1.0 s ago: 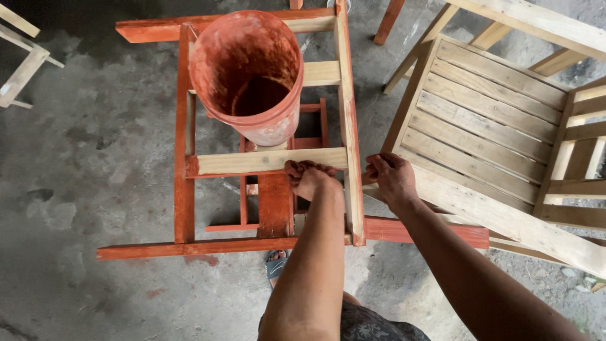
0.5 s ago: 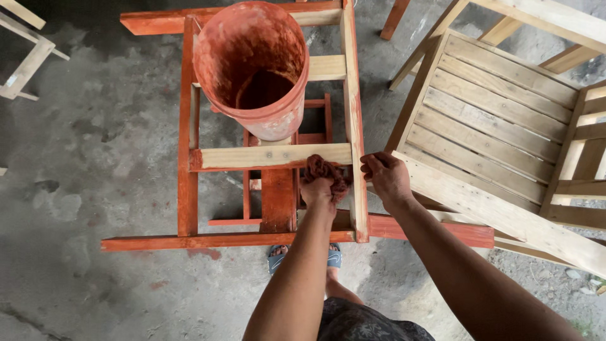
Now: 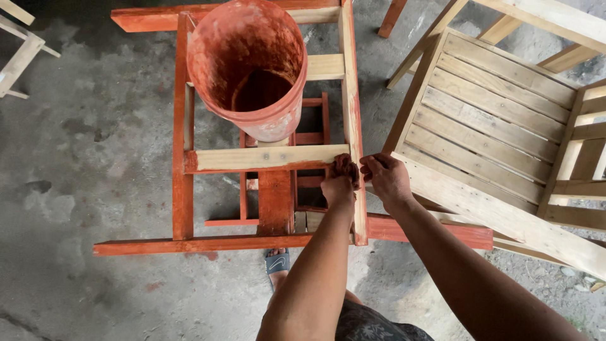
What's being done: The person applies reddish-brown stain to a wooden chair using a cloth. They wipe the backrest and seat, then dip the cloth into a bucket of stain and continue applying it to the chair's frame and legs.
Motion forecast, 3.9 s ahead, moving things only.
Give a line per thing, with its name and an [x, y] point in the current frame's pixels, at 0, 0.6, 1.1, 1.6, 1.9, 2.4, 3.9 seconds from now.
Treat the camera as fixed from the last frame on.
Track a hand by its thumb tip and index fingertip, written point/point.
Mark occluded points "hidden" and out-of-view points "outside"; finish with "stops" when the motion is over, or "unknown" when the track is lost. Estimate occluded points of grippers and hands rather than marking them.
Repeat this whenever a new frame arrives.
stain-soaked reddish-brown cloth: [345, 169] [344, 166] [348, 192] [345, 204] [333, 207] [312, 211] hidden
left hand: [342, 173]/[340, 163] [359, 165]/[354, 155] [353, 198]/[355, 200] [348, 198]/[341, 200] [337, 203]/[331, 196] [348, 216]/[347, 213] [348, 216]/[347, 213]
right hand: [369, 158]/[360, 163] [367, 154]/[360, 158] [361, 158]/[354, 162] [361, 160]/[354, 164] [362, 159]/[355, 163] [357, 166]/[351, 169] [349, 176]/[344, 182]

